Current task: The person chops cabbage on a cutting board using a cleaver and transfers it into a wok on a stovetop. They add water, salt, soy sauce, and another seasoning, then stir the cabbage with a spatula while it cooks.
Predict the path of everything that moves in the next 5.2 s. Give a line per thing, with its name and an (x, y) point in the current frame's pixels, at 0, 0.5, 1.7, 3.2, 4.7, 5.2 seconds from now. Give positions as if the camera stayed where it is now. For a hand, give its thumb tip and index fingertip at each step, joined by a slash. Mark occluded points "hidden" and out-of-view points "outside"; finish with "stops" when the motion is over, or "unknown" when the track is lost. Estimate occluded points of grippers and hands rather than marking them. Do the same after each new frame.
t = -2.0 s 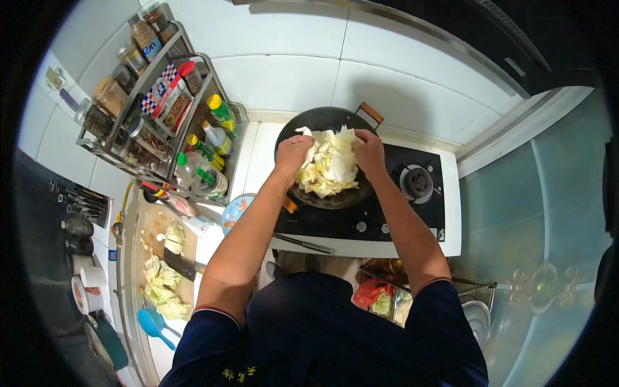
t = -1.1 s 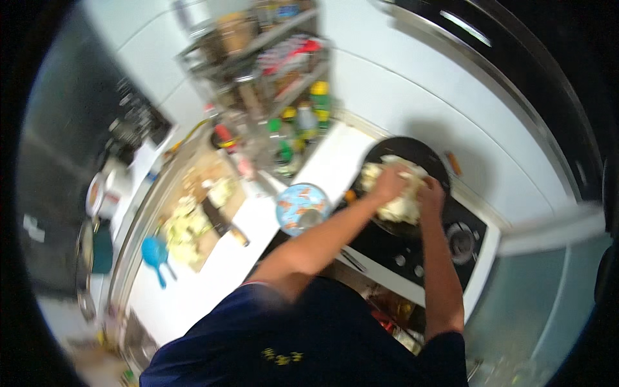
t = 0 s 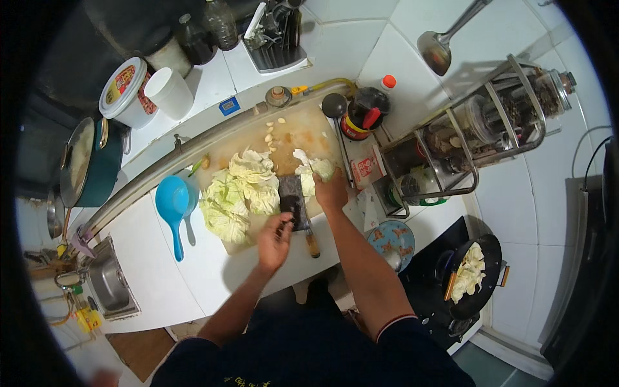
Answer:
cabbage wedge: (322, 169) (326, 170) (484, 275) hidden hidden hidden
pale cabbage chunk: (306, 177) (306, 177) (306, 177) (300, 179) (490, 286) (485, 282)
left hand: (289, 224)/(288, 217) (300, 198)/(295, 188) (482, 261)/(482, 253) (286, 215)/(283, 206) (486, 277)/(487, 268) (483, 281)/(484, 276)
right hand: (315, 175)/(336, 170) (330, 167)/(331, 162) (479, 281)/(491, 276) (301, 188)/(311, 186) (489, 281)/(487, 272) (485, 278)/(485, 273)

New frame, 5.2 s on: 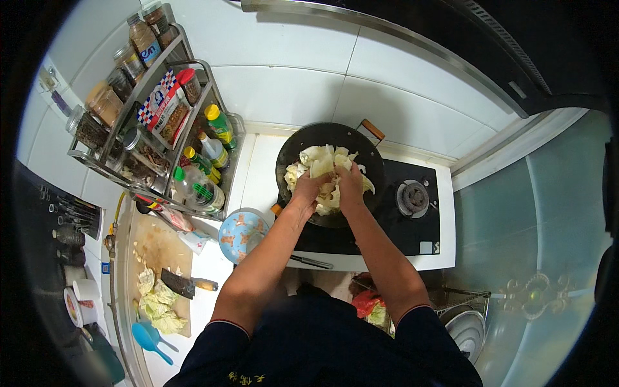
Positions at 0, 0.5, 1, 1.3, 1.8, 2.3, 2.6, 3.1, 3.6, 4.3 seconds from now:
pale cabbage chunk: (324, 174) (325, 168) (325, 167) (325, 168) (326, 174) (317, 158) (332, 158) (342, 164) (336, 164) hidden
left hand: (331, 172)/(331, 166) (330, 177)/(327, 162) (327, 173)/(329, 165) (327, 169)/(329, 164) (314, 175)/(304, 161) (309, 164)/(301, 155) (328, 152)/(331, 155) (336, 154)/(337, 157) (331, 155)/(320, 148) (179, 328)/(169, 338)
right hand: (336, 166)/(340, 159) (326, 167)/(325, 164) (334, 164)/(333, 161) (335, 163)/(337, 161) (339, 191)/(345, 179) (325, 164)/(330, 152) (335, 164)/(334, 154) (346, 166)/(346, 154) (362, 162)/(361, 143) (215, 290)/(210, 272)

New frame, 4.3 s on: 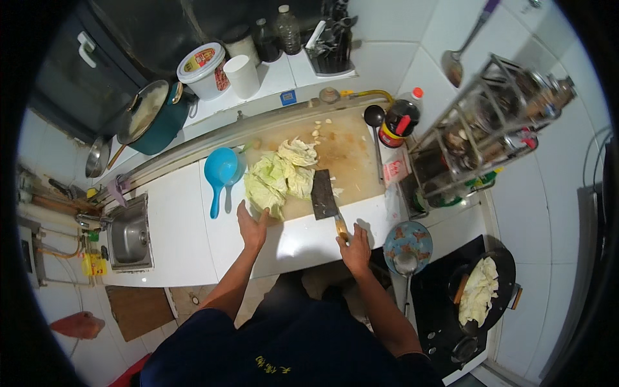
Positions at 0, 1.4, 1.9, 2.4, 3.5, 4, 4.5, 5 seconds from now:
cleaver with wooden handle: (325, 196) (306, 206) (344, 211) (317, 188) (368, 186) (498, 309) (516, 315) (329, 166)
large bunch of green cabbage leaves: (274, 182) (276, 184) (282, 185) (293, 179) (353, 167) (495, 285) (481, 292) (481, 292)
left hand: (266, 211)/(243, 201) (268, 215)/(257, 190) (264, 200)/(255, 191) (293, 170)/(277, 157) (363, 185)/(342, 161) (502, 285)/(497, 262) (373, 247)/(375, 231) (290, 194)/(274, 176)
right hand: (339, 239)/(355, 225) (314, 239)/(322, 236) (341, 239)/(346, 239) (312, 215)/(319, 211) (341, 229)/(343, 223) (477, 319)/(481, 316) (488, 340)/(499, 332) (340, 199)/(344, 189)

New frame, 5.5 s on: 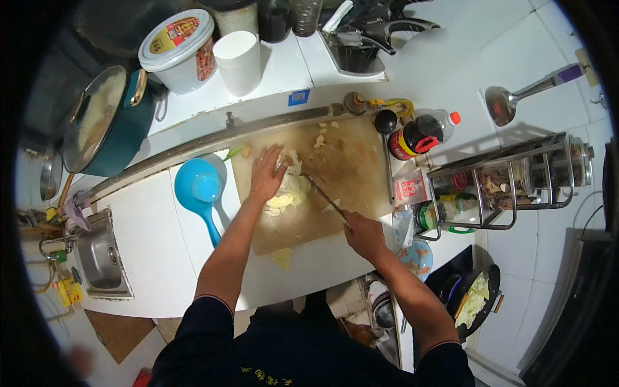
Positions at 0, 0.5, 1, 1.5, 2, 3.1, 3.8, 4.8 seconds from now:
cleaver with wooden handle: (325, 196) (347, 207) (330, 212) (334, 211) (301, 198) (479, 312) (496, 333) (295, 230)
small bunch of yellowish cabbage leaves: (288, 186) (290, 190) (290, 190) (290, 190) (288, 180) (493, 308) hidden hidden
left hand: (286, 164)/(280, 149) (283, 266)/(281, 255) (278, 256)/(268, 244) (262, 229)/(255, 218) (286, 182)/(277, 171) (481, 305)/(491, 295) (398, 257)/(398, 253) (274, 215)/(274, 204)
right hand: (347, 227)/(346, 214) (347, 240)/(351, 228) (330, 240)/(330, 240) (332, 240)/(333, 243) (298, 224)/(299, 227) (449, 323)/(447, 319) (470, 346)/(474, 342) (293, 257)/(295, 259)

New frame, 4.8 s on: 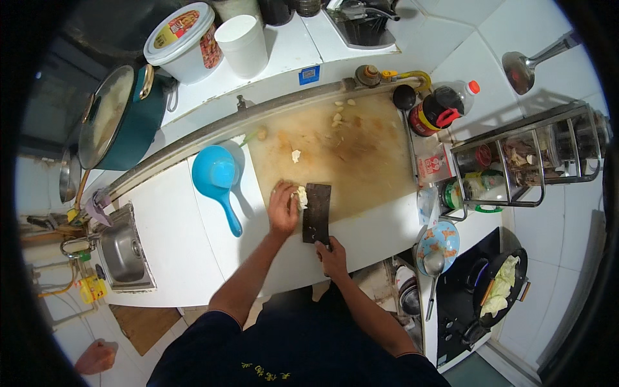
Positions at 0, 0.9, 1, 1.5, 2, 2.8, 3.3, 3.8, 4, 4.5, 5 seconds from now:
cleaver with wooden handle: (316, 214) (314, 196) (336, 202) (514, 321) (500, 299) (336, 194) stops
white and blue salt bag: (427, 204) (427, 204) (427, 204) (427, 204) (427, 204) (427, 204) (458, 238) (499, 308) (537, 327) (535, 321) (530, 330)
small cabbage scraps: (301, 197) (314, 200) (334, 208) hidden hidden hidden hidden hidden hidden hidden hidden
left hand: (295, 199)/(294, 188) (317, 206)/(311, 190) (337, 216)/(334, 197) (512, 301)/(519, 292) (433, 278)/(436, 276) (318, 249)/(318, 244) (421, 244)/(416, 220) (479, 318)/(478, 311) (464, 315)/(465, 306) (439, 297)/(435, 297) (433, 296)/(430, 292)
right hand: (316, 242)/(318, 244) (306, 239)/(307, 240) (323, 249)/(324, 247) (485, 325)/(483, 327) (465, 321)/(466, 318) (364, 232)/(382, 220) (468, 255)/(464, 255) (494, 327)/(489, 317) (528, 340)/(527, 335) (531, 335)/(534, 332) (528, 341)/(532, 337)

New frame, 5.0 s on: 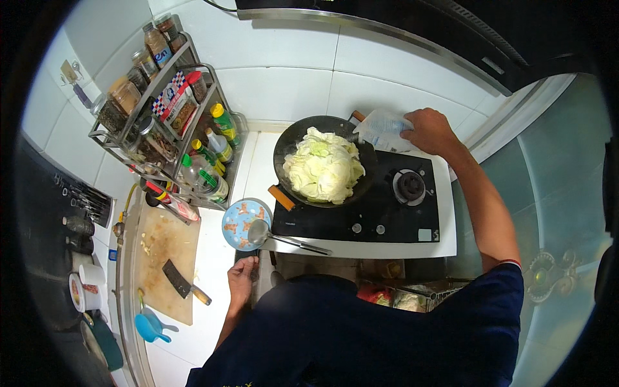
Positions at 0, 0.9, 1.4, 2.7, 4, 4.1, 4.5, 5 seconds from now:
white and blue salt bag: (385, 131) (352, 102) (377, 102) (353, 117) (226, 223) (217, 228) (212, 208) hidden
left hand: (253, 259)/(255, 257) (246, 256)/(252, 257) (249, 256)/(248, 253) (248, 258)/(252, 256) (218, 237)/(215, 232) (209, 238)/(208, 238) (209, 218)/(201, 212) (220, 218)/(216, 213)
right hand: (405, 133)/(408, 123) (373, 106)/(376, 101) (394, 111)/(402, 107) (369, 121)/(375, 114) (237, 232)/(236, 225) (228, 244)/(229, 231) (229, 237)/(233, 226) (192, 207)/(201, 207)

